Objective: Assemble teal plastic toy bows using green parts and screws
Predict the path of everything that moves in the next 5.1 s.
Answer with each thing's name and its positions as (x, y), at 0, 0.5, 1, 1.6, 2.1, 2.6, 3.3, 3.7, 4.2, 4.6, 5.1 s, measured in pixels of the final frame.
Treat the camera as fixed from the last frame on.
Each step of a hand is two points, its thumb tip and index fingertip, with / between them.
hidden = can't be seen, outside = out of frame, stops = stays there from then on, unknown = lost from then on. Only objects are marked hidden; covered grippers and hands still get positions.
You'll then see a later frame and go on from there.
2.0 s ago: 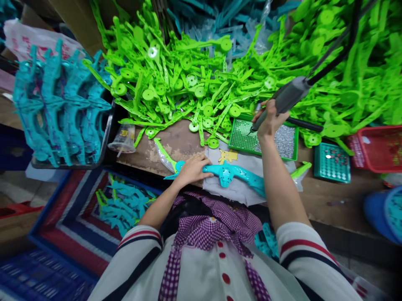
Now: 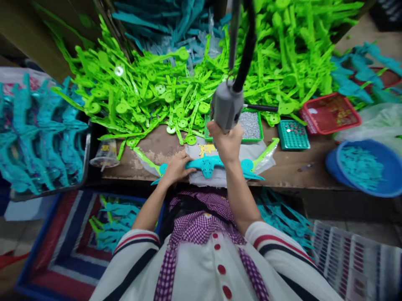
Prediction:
grey electric screwdriver: (226, 109) (137, 69) stops
teal toy bow with green limbs: (207, 166) (203, 164) (199, 164) (201, 169) (200, 174) (203, 172) (206, 174) (206, 175) (206, 175) (220, 162) (222, 162)
small hammer with black handle: (254, 107) (254, 107) (254, 107) (254, 107) (236, 107) (251, 95) (261, 184) (265, 186) (302, 187) (294, 173) (212, 167)
left hand: (194, 169)/(192, 161) (182, 167)/(184, 165) (186, 170)/(188, 162) (193, 181)/(195, 163) (196, 184)/(196, 165) (198, 185)/(203, 168) (196, 188)/(208, 177) (196, 188)/(209, 177) (196, 188)/(208, 176) (212, 172)/(222, 164) (165, 179)/(160, 172)
right hand: (206, 117)/(208, 118) (293, 148)/(293, 150) (291, 155)/(294, 159) (274, 189)/(269, 190) (243, 103)/(243, 103) (237, 92)/(239, 93) (260, 182)/(258, 189) (264, 183)/(261, 190) (291, 182)/(282, 188) (293, 174)/(283, 183) (206, 163)/(209, 172)

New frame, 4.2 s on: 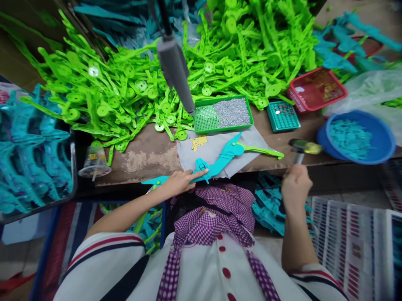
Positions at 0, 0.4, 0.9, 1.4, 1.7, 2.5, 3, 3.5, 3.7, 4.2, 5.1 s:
teal toy bow with green limbs: (202, 170) (214, 155) (215, 154) (213, 158) (209, 156) (217, 153) (211, 153) (211, 144) (217, 142) (217, 142) (202, 153)
small hammer with black handle: (297, 167) (287, 154) (206, 161) (199, 168) (190, 166) (162, 151) (232, 89) (232, 92) stops
left hand: (194, 185)/(204, 171) (208, 167)/(216, 157) (162, 181)/(156, 174) (150, 184)/(154, 192) (150, 184)/(154, 191) (154, 184)/(150, 185) (133, 190)/(134, 191) (122, 175)/(122, 177) (121, 173)/(120, 176) (200, 154)/(195, 142) (182, 157)/(177, 157)
right hand: (286, 163)/(278, 171) (285, 155)/(277, 166) (199, 157)/(204, 166) (195, 169)/(200, 173) (186, 168)/(193, 170) (158, 157)/(158, 152) (227, 92)/(231, 88) (271, 105)/(271, 100) (293, 132)/(294, 127) (233, 139)/(228, 135) (250, 145)/(248, 139)

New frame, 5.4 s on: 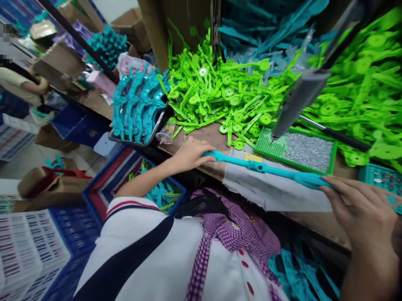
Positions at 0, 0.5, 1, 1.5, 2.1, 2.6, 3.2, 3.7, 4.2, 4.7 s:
teal toy bow with green limbs: (256, 166) (255, 164) (257, 163) (252, 161) (255, 158) (261, 155) (258, 157) (254, 176) (126, 197) (136, 210)
left hand: (216, 155)/(219, 149) (212, 151)/(212, 150) (199, 149)/(199, 141) (196, 150)/(194, 141) (191, 145)/(192, 140) (189, 141)/(189, 138) (190, 143)/(188, 141) (162, 164)/(166, 155) (106, 213)/(123, 200) (139, 199)/(140, 201)
right hand: (321, 187)/(320, 179) (316, 184)/(314, 174) (351, 185)/(354, 180) (255, 168)/(253, 155) (259, 157)/(254, 152) (397, 189)/outside (373, 175)/(363, 165) unknown

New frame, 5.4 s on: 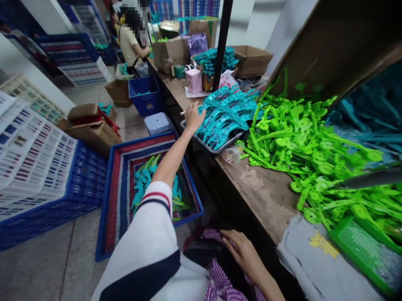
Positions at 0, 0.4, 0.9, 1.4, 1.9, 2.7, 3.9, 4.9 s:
teal bow half shell with LEDs: hidden (206, 115) (257, 96) (297, 189) (321, 239) (364, 259) (372, 266) (385, 263)
left hand: (203, 114)/(199, 106) (204, 115)/(200, 107) (226, 139)/(221, 128) (289, 238)/(267, 211) (296, 274)/(298, 251) (334, 291)/(329, 264) (332, 283)/(334, 282) (346, 275)/(356, 271)
right hand: (224, 242)/(219, 236) (259, 272)/(252, 261) (303, 239)/(298, 226) (301, 217)/(313, 204) (335, 261)/(340, 246) outside/(371, 291) (357, 287)/(347, 287) (377, 288)/(366, 289)

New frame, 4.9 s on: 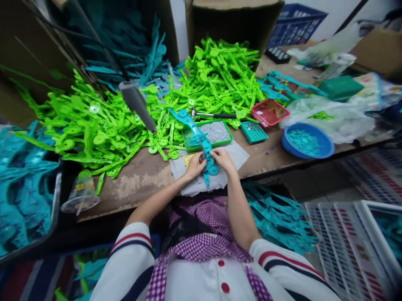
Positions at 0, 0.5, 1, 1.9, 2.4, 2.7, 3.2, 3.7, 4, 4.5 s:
right hand: (209, 154)/(211, 158) (251, 137)/(251, 136) (248, 147)/(249, 148) (225, 145)/(228, 146) (212, 151)/(213, 146) (209, 152)/(208, 149) (245, 139)/(247, 134) (220, 153)/(219, 153) (212, 157)/(210, 157) (213, 165)/(209, 155)

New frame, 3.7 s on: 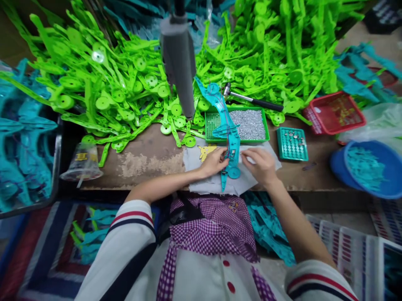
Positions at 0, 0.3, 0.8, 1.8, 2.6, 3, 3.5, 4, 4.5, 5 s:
teal bow half shell with LEDs: (229, 130) (229, 132) (230, 131) (257, 173) (214, 156) stops
left hand: (228, 161)/(230, 151) (228, 161)/(230, 152) (228, 161)/(230, 152) (218, 207)/(227, 207) (233, 182)/(237, 177) (252, 167)/(252, 165) (233, 173)/(236, 159) (170, 162)/(171, 152) (161, 163)/(163, 157) (163, 163)/(164, 162)
right hand: (247, 154)/(245, 153) (235, 156)/(232, 154) (235, 167)/(233, 153) (274, 177)/(267, 172) (261, 171)/(259, 167) (259, 168)/(257, 167) (262, 173)/(269, 162) (194, 178)/(191, 176) (169, 156)/(172, 157) (273, 138)/(278, 142)

